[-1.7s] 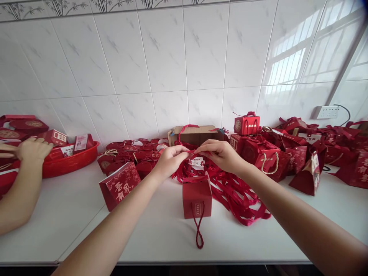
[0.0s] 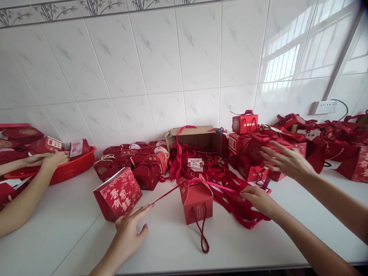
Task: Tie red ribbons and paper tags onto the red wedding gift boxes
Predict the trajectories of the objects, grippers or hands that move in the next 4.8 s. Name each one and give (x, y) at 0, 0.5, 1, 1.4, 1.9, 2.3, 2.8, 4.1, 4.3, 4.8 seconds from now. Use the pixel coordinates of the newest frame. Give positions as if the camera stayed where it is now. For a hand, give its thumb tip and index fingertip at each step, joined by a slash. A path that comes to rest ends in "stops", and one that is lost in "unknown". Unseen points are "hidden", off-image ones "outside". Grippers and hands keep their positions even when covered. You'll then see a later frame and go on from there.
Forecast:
red satin ribbon: (197, 181) (194, 180) (195, 179) (194, 179) (192, 181) (195, 183) (194, 189) (193, 184) (193, 183) (191, 181)
left hand: (144, 223)/(154, 207) (169, 189)/(170, 185) (184, 187)/(182, 190) (186, 186)/(186, 186) (192, 190)/(192, 189) (179, 181)/(176, 195) (170, 193)/(160, 204) (193, 189)/(190, 175) (194, 191)/(195, 176) (190, 184)/(194, 176)

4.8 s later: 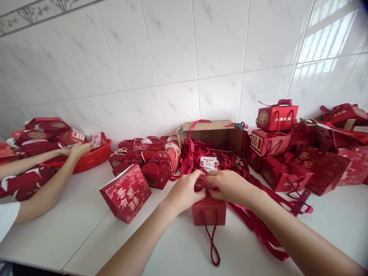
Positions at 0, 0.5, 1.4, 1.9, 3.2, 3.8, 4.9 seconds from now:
small red gift box with cord handle: (209, 207) (207, 198) (209, 199) (211, 201) (207, 201) stops
red satin ribbon: (205, 185) (205, 187) (208, 187) (210, 172) (202, 178) (202, 177) (201, 180)
left hand: (204, 190)/(208, 180) (197, 176)/(191, 184) (198, 186)/(186, 192) (208, 172)/(198, 170) (203, 169)/(202, 175) (200, 180)/(198, 180) (198, 181)/(196, 182)
right hand: (214, 189)/(213, 192) (215, 188)/(222, 183) (220, 175)/(233, 185) (218, 173)/(217, 174) (204, 185)/(205, 190) (201, 178)/(206, 184) (200, 182)/(203, 191)

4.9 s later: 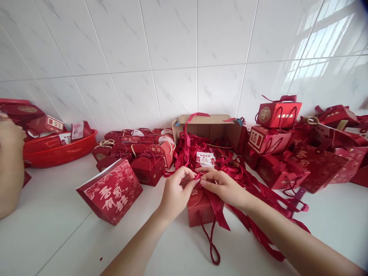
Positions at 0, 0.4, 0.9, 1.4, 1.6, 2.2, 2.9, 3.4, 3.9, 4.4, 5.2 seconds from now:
small red gift box with cord handle: (204, 205) (202, 205) (208, 214) (208, 216) (208, 216) (208, 214) (211, 215) stops
red satin ribbon: (200, 179) (202, 184) (206, 189) (204, 190) (202, 192) (199, 198) (201, 201) (202, 202) (202, 204) (202, 205) (203, 202)
left hand: (196, 179)/(193, 181) (199, 186)/(199, 182) (198, 189)/(200, 189) (199, 188)/(201, 191) (197, 186)/(201, 187) (193, 182)/(200, 184) (202, 188)/(199, 192) (200, 197)/(200, 202) (200, 199)/(201, 200) (200, 200)/(200, 201) (204, 192)/(195, 200)
right hand: (198, 181)/(201, 191) (200, 177)/(202, 189) (214, 183)/(210, 170) (217, 186)/(199, 189) (217, 192)/(197, 193) (219, 196)/(199, 208) (214, 198)/(201, 208) (210, 205)/(202, 211) (211, 204)/(202, 212) stops

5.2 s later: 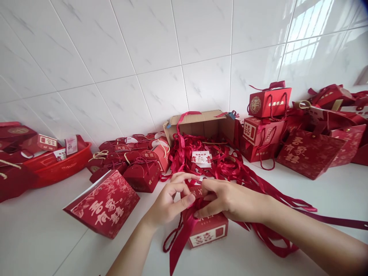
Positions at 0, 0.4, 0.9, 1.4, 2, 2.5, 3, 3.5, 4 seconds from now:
small red gift box with cord handle: (206, 221) (206, 221) (205, 222) (205, 222) (205, 223) (202, 222) (201, 224) (202, 226) (200, 235)
red satin ribbon: (195, 207) (196, 204) (201, 205) (207, 203) (207, 202) (207, 204) (208, 204) (209, 209) (197, 217)
left hand: (196, 196)/(188, 206) (192, 190)/(188, 199) (204, 194)/(190, 204) (204, 200)/(181, 200) (206, 195)/(184, 200) (207, 203)/(183, 204) (208, 206)/(199, 202) (210, 210)/(195, 210) (195, 187)/(195, 204)
right hand: (204, 208)/(195, 219) (205, 210)/(195, 220) (210, 198)/(200, 207) (217, 188)/(214, 192) (214, 202)/(218, 199) (222, 196)/(234, 200) (225, 198)/(237, 201) (228, 203)/(242, 205) (245, 243)/(210, 180)

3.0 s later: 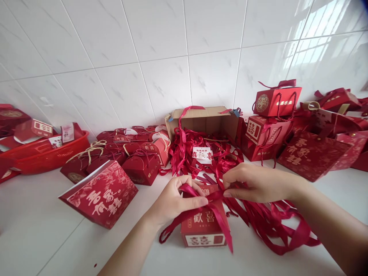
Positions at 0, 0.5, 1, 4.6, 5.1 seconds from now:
small red gift box with cord handle: (203, 219) (203, 221) (348, 191) stops
red satin ribbon: (210, 199) (211, 205) (359, 176) stops
left hand: (210, 201)/(200, 197) (211, 206)/(197, 205) (198, 182)/(197, 199) unknown
right hand: (227, 195)/(240, 198) (231, 200)/(246, 202) (248, 240)/(213, 176) (221, 144)/(222, 143) (215, 146)/(216, 144)

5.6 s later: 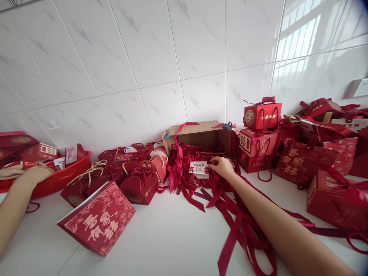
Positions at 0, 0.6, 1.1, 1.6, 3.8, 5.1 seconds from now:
red floral gift bag with gold characters: (98, 219) (98, 219) (98, 219) (98, 219) (112, 222) (182, 239)
dark red handle strap: (328, 232) (328, 232) (328, 232) (328, 232) (219, 208) (196, 219)
left hand: (84, 220)/(112, 215) (56, 149)/(81, 154) (94, 192)/(107, 186) (142, 246)/(147, 230) (106, 212)/(103, 209) (171, 213)/(169, 217)
right hand: (209, 164)/(211, 161) (207, 164)/(207, 162) (207, 166)/(205, 165) (182, 190)/(180, 195) (203, 244)/(195, 267) (180, 218)/(181, 219)

